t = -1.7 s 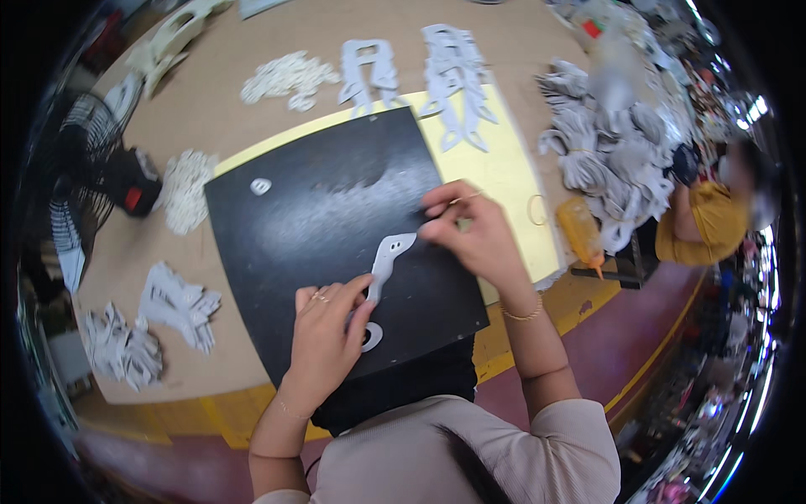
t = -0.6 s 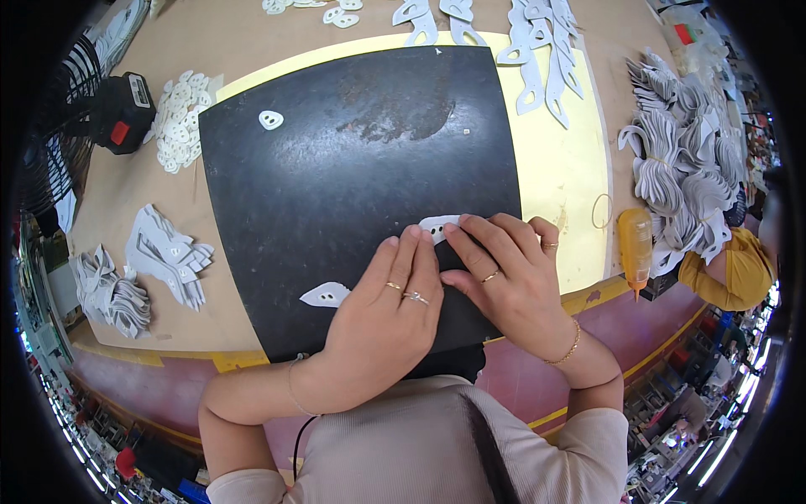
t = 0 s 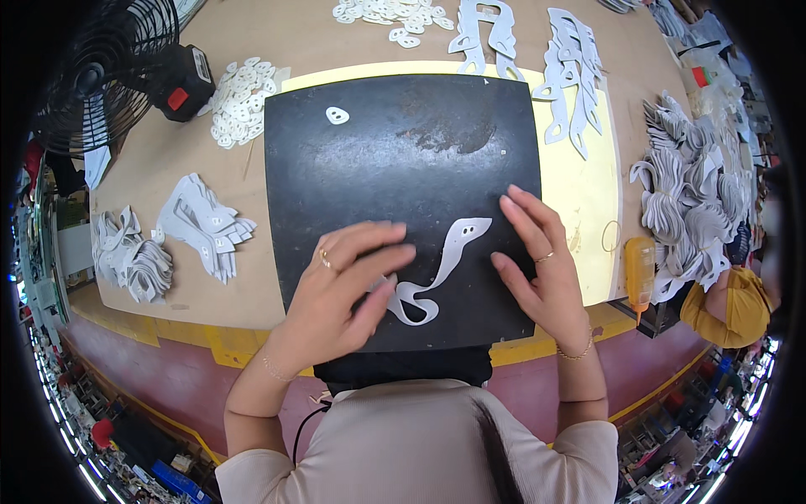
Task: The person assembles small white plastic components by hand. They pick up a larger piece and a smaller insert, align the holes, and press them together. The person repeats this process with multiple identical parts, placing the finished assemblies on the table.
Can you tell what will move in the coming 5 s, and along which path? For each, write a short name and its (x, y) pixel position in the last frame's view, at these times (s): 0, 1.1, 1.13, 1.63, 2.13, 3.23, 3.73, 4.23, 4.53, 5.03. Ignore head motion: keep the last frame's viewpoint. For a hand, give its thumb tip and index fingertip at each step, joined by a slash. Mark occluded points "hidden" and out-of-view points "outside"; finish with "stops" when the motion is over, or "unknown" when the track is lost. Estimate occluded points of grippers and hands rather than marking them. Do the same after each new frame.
grey U-shaped strip with eyelet ends: (441, 271) (326, 297) (319, 303) (205, 225) (195, 208) (199, 222) stops
grey U-shaped strip with eyelet ends: (486, 33) (486, 33) (486, 33) (486, 33) (486, 33) (483, 34) (502, 12) (563, 75) (481, 319) (488, 287)
small white two-hole insert: (338, 116) (338, 116) (338, 116) (338, 116) (338, 121) hidden (364, 172) (366, 196) (366, 212) (368, 237)
left hand: (397, 298)/(417, 258) (336, 327)/(324, 296) (323, 325)/(308, 297) (200, 243)/(178, 222) (218, 234)/(201, 209) (383, 220)/(371, 171) (386, 219)/(372, 173) (391, 262)/(385, 224) (385, 275)/(380, 239) (361, 284)/(359, 246)
right hand: (499, 256)/(497, 212) (353, 317)/(342, 303) (349, 319)/(335, 306) (204, 202)/(194, 200) (327, 135)/(324, 123) (498, 30)/(510, 29) outside (609, 114)/(603, 80) (488, 297)/(458, 273) (461, 250)/(450, 238)

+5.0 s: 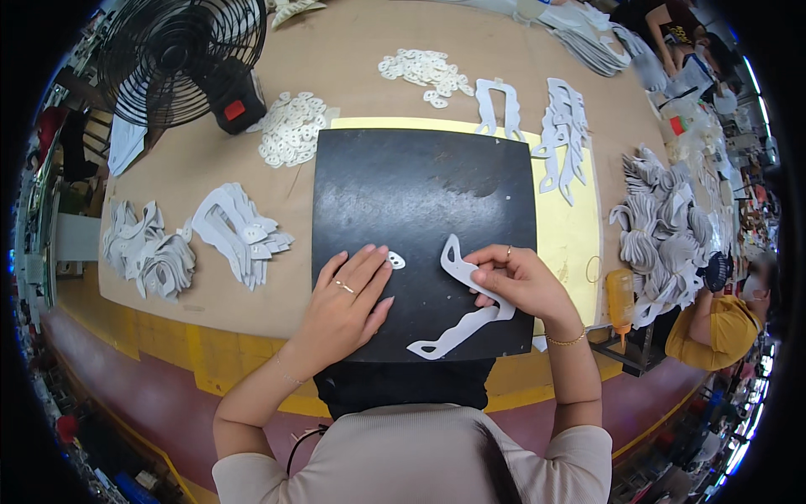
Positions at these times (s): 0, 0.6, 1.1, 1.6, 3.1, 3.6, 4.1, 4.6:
grey U-shaped strip with eyelet ends: (494, 306) (492, 302) (479, 293) (456, 279) (456, 270) (455, 282) stops
small white two-hole insert: (395, 260) (423, 259) stops
left hand: (382, 302)/(387, 266) (407, 303)/(416, 267) (412, 275)/(409, 265) (406, 267)/(399, 263) (404, 274)/(398, 264) (413, 290)/(401, 287) (416, 292)/(407, 285) (414, 282)/(409, 281)
right hand: (472, 274)/(461, 267) (466, 270)/(459, 264) (449, 270)/(453, 264) (441, 269)/(443, 256) (439, 277)/(441, 264) (442, 304)/(443, 287) (443, 306)/(447, 289) (439, 305)/(450, 286)

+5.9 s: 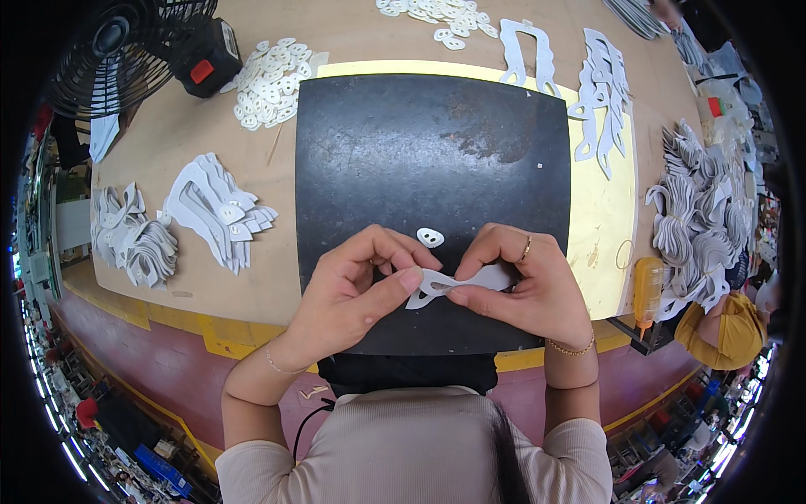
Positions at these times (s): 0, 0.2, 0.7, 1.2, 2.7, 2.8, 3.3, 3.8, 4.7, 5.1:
grey U-shaped strip with eyelet ends: (471, 281) (472, 281) (471, 276) (464, 258) (460, 250) (460, 250) (461, 250) (462, 248) (463, 242) (462, 242)
left hand: (417, 271)/(405, 268) (416, 276)/(404, 276) (412, 271)/(404, 264) (407, 248)/(400, 241) (406, 243)/(402, 235) (405, 244)/(401, 236) (404, 242)/(399, 235) (399, 252)/(400, 234) (422, 296)/(424, 291) (417, 298)/(425, 288)
right hand: (452, 299)/(468, 279) (456, 291)/(463, 274) (454, 290)/(461, 267) (447, 255)/(447, 232) (447, 246)/(449, 232) (447, 246)/(449, 232) unknown

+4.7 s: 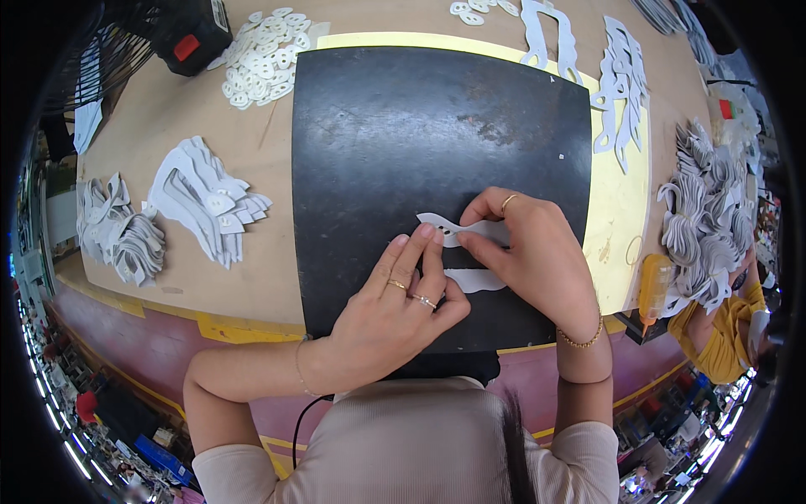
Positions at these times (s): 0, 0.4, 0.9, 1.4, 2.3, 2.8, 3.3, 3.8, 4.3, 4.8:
grey U-shaped strip with eyelet ends: (476, 234) (475, 234) (448, 260) (465, 295) (473, 322) (481, 335) stops
small white two-hole insert: (446, 232) (446, 232) (439, 248) (464, 302) (473, 333) (479, 348) (482, 345) (478, 346) (485, 354) (480, 356)
left hand: (430, 291)/(433, 286) (424, 292)/(434, 283) (431, 280)/(424, 243) (452, 312)/(447, 308) (464, 344)/(453, 335) (466, 358)/(456, 352) (457, 351)/(459, 348) (459, 352)/(454, 354) (466, 362)/(462, 360) (463, 369)/(448, 360)
right hand: (470, 237)/(478, 224) (469, 234)/(477, 222) (460, 262)/(465, 251) (480, 315)/(472, 298) (478, 339)/(477, 326) (481, 353)/(487, 339) (480, 343)/(488, 339) (483, 343)/(496, 326) (490, 352)/(504, 334) (488, 346)/(497, 324)

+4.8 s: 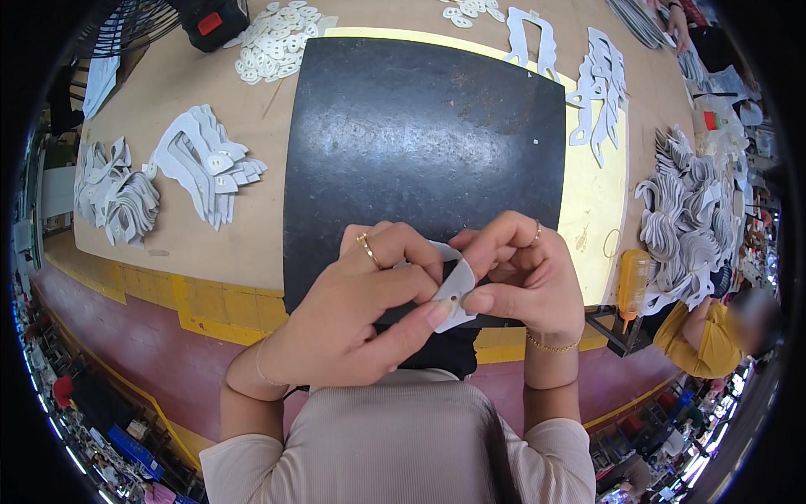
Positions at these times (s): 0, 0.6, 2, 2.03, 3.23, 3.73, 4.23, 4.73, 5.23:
grey U-shaped strip with eyelet ends: (455, 287) (453, 298) (441, 318) (441, 316) (461, 256) (455, 272) (457, 282) (453, 274) (456, 284)
small white two-hole insert: (453, 300) (454, 307) (451, 324) (451, 322) (451, 251) (454, 271) (455, 283) (452, 273) (455, 283)
left hand: (437, 320)/(422, 313) (441, 334)/(414, 321) (442, 341)/(416, 329) (441, 339)/(417, 328) (438, 264)/(448, 262) (423, 241)/(443, 240) (433, 264)/(442, 260) (432, 264)/(446, 253) (436, 275)/(442, 271)
right hand: (462, 297)/(471, 276) (468, 301)/(465, 296) (468, 323)/(469, 316) (469, 322)/(470, 315) (477, 272)/(475, 247) (463, 272)/(467, 268) (467, 287)/(475, 282) (462, 282)/(471, 273) (464, 272)/(460, 261)

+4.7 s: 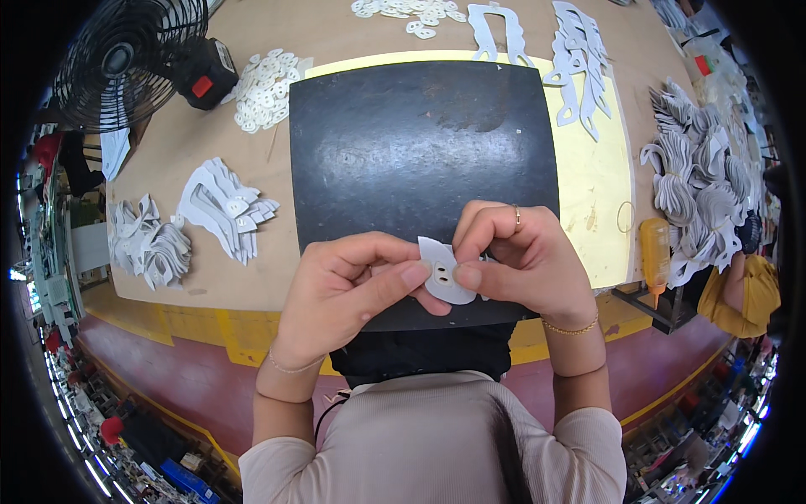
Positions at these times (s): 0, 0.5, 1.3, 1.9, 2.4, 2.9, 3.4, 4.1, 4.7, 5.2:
grey U-shaped strip with eyelet ends: (443, 273) (448, 282) (442, 280) (438, 279) (440, 278) (440, 277) (460, 246) (496, 193) (500, 195) (487, 181)
small white two-hole insert: (442, 273) (447, 282) (442, 284) (437, 280) (439, 283) (439, 281) (462, 234) (466, 133) (466, 136) (463, 139)
left hand: (420, 267)/(436, 256) (426, 277)/(435, 273) (423, 281)/(426, 279) (418, 279)/(422, 279) (418, 285)/(418, 283) (417, 282)/(420, 278) (402, 245)/(415, 234) (392, 257)/(390, 225) (276, 102)/(266, 98) (269, 112)/(264, 101)
right hand: (454, 280)/(461, 271) (453, 271)/(450, 260) (454, 287)/(454, 282) (448, 287)/(446, 280) (447, 300)/(448, 286) (445, 301)/(449, 285) (463, 260)/(461, 246) (446, 269)/(435, 242) (443, 266)/(447, 256) (461, 226)/(460, 216)

